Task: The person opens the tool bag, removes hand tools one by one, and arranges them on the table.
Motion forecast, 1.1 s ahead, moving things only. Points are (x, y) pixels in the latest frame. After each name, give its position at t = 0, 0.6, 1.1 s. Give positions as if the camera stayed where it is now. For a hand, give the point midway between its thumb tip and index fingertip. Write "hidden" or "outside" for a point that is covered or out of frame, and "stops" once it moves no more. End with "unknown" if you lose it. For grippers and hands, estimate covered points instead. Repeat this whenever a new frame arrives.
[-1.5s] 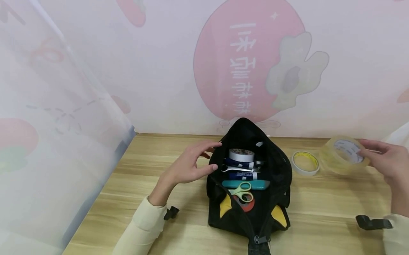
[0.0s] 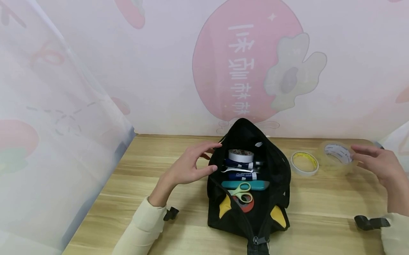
right hand: (338, 151) (338, 146) (312, 137)

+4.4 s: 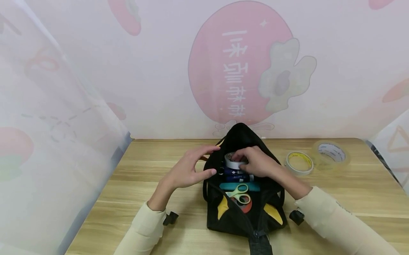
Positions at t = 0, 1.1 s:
white tape roll with red-printed core: (235, 161) (252, 146)
right hand: (228, 163) (241, 150)

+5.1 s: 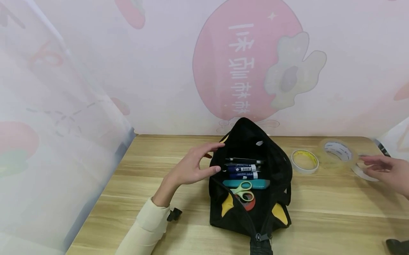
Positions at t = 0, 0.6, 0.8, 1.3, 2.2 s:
right hand: (349, 165) (347, 159) (345, 156) (336, 150) unknown

